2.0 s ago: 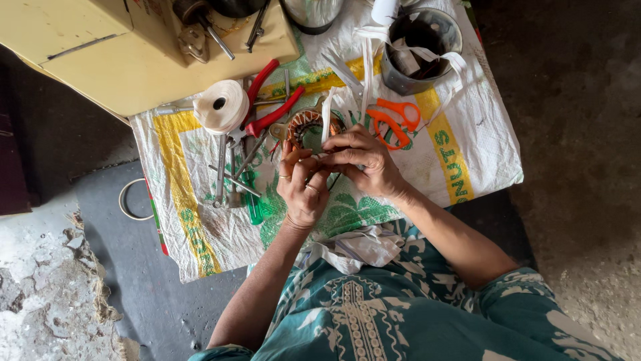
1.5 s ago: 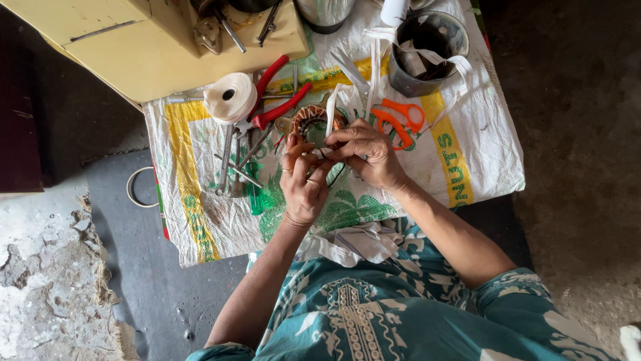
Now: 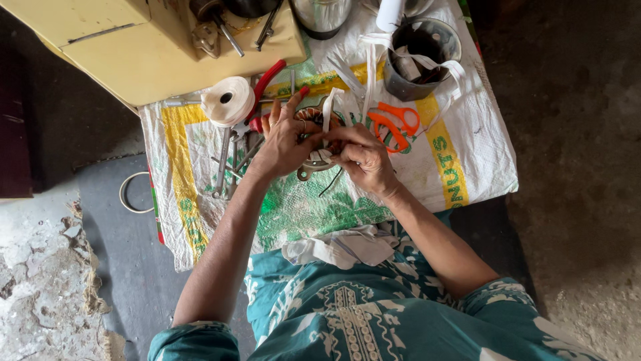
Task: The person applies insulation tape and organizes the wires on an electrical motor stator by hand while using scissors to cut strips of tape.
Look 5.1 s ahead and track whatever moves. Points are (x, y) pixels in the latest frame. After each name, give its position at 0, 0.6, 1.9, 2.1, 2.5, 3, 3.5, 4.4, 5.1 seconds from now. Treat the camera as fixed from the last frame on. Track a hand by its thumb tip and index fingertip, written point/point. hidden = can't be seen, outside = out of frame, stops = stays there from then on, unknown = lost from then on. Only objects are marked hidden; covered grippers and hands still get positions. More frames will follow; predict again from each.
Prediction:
left hand: (319, 141)/(324, 133) (315, 139)/(313, 136) (303, 126)/(301, 123) (296, 124)/(292, 119) (297, 112)/(293, 113) (309, 135)/(307, 123) (313, 138)/(312, 127) (311, 138)/(313, 130) (316, 124)/(305, 127)
right hand: (330, 161)/(345, 162) (329, 162)/(341, 164) (336, 147)/(338, 144) (317, 137)/(314, 119) (317, 138)/(319, 129) (314, 118)/(319, 120) (312, 119)/(319, 116) (329, 134)/(327, 130) (328, 138)/(324, 131)

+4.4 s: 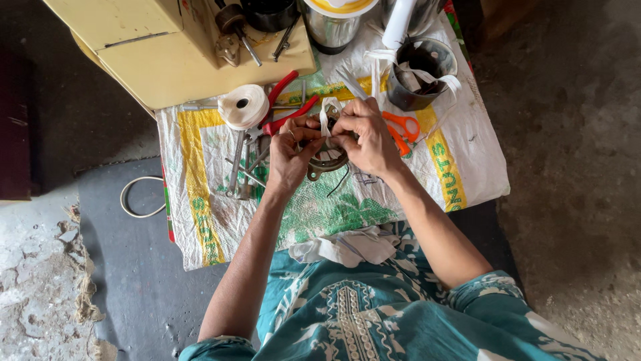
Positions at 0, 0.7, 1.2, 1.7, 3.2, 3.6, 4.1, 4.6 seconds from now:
long white insulation tape strip: (376, 80) (374, 84) (376, 79) (289, 67) (323, 86) (326, 90) (328, 87) (331, 82)
left hand: (322, 143)/(323, 135) (327, 130)/(316, 132) (313, 110)/(309, 105) outside (329, 105)/(323, 109) (326, 81)/(317, 67) (347, 160)/(339, 147) (346, 155)/(335, 149)
right hand: (339, 140)/(337, 136) (337, 144)/(334, 137) (333, 144)/(332, 135) (332, 143)/(335, 139) (329, 144)/(331, 133) (325, 142)/(328, 132) (326, 135)/(336, 129) (327, 129)/(336, 128)

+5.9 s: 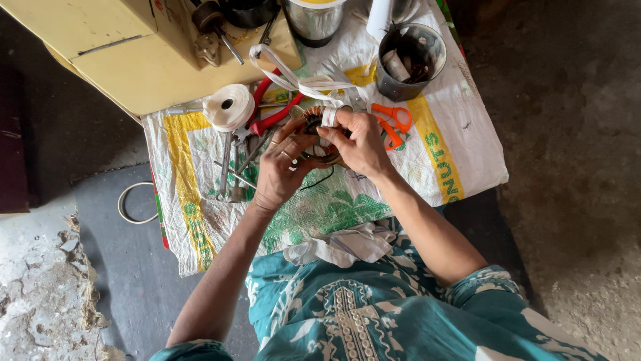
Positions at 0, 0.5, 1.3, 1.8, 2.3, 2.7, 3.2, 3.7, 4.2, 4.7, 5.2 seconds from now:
left hand: (319, 162)/(315, 140) (323, 157)/(317, 151) (319, 158)/(318, 153) (320, 154)/(318, 149) (326, 157)/(319, 147) (321, 151)/(326, 144) (330, 159)/(324, 148) (324, 156)/(323, 152) (322, 158)/(319, 142) (322, 146)/(316, 129) (317, 133)/(315, 131)
right hand: (319, 130)/(319, 121) (321, 130)/(320, 124) (323, 128)/(324, 129) (321, 128)/(322, 125) (326, 130)/(321, 122) (327, 127)/(332, 131) (325, 130)/(326, 128) (326, 129)/(332, 133) (320, 128)/(316, 123) (309, 133)/(311, 120) (315, 120)/(320, 116)

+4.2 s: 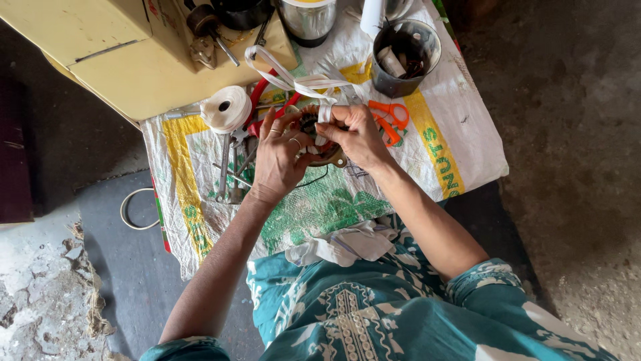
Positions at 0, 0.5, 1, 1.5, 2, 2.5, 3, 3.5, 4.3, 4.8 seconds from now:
left hand: (319, 158)/(315, 142) (319, 146)/(311, 129) (313, 133)/(311, 131) (311, 129)/(308, 128) (311, 129)/(309, 125) (309, 128)/(301, 137) (311, 100)/(308, 96) (315, 148)/(302, 113) (313, 155)/(306, 153) (319, 158)/(314, 154)
right hand: (315, 127)/(312, 123) (304, 132)/(305, 120) (310, 120)/(315, 115) (316, 142)/(314, 134) (316, 142)/(317, 132) (315, 150)/(315, 134) (309, 146)/(311, 133) (313, 138)/(313, 133) (314, 138)/(318, 135) (315, 132)/(318, 134)

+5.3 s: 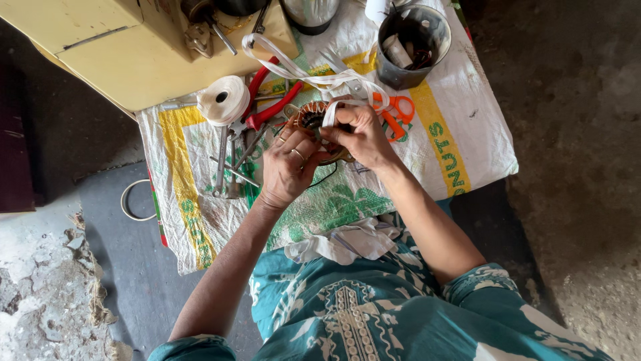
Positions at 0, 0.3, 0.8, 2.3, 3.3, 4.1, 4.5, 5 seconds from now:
copper-wound motor stator: (319, 131) (315, 130) (311, 129) (315, 128) (307, 130) (304, 125) (306, 127) (307, 130)
long white insulation tape strip: (322, 80) (322, 80) (320, 82) (328, 87) (330, 76) (373, 98) (375, 85) (370, 92)
orange-handled scissors: (379, 100) (379, 100) (379, 100) (379, 100) (379, 100) (363, 98) (368, 102) (368, 102)
left hand: (324, 153)/(313, 150) (325, 149)/(319, 130) (317, 147)/(317, 140) (317, 154)/(321, 149) (305, 148)/(309, 147) (295, 142)/(298, 143) (296, 145)/(300, 145) (299, 146)/(303, 148)
right hand: (321, 134)/(328, 135) (323, 146)/(328, 140) (329, 159)/(327, 147) (338, 157)/(344, 153) (335, 74)/(332, 72) (377, 119)/(382, 116) (389, 76)/(389, 81) (372, 99)/(371, 101)

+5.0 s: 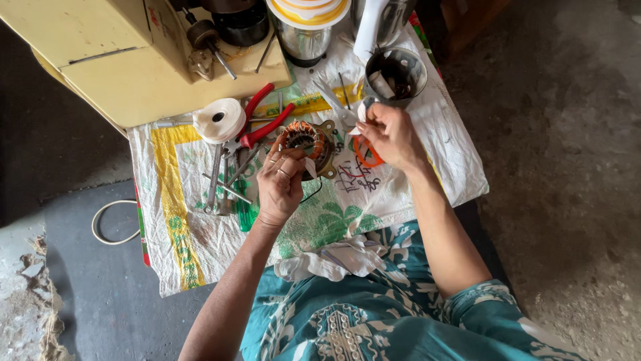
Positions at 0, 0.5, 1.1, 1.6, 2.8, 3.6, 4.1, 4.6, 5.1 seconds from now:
long white insulation tape strip: (362, 115) (364, 104) (371, 104) (379, 103) (366, 100) stops
left hand: (295, 163)/(300, 164) (294, 165)/(297, 164) (291, 162)/(292, 165) (287, 162)/(289, 162) (291, 162)/(292, 162) (295, 162)/(295, 162) (313, 173)/(317, 170) stops
right hand: (365, 121)/(364, 123) (362, 226)/(356, 220) (344, 160)/(340, 154) (341, 170)/(335, 157) (331, 184)/(327, 180) (335, 177)/(329, 175) (339, 172)/(338, 169) (347, 148)/(335, 136) (328, 149)/(319, 152)

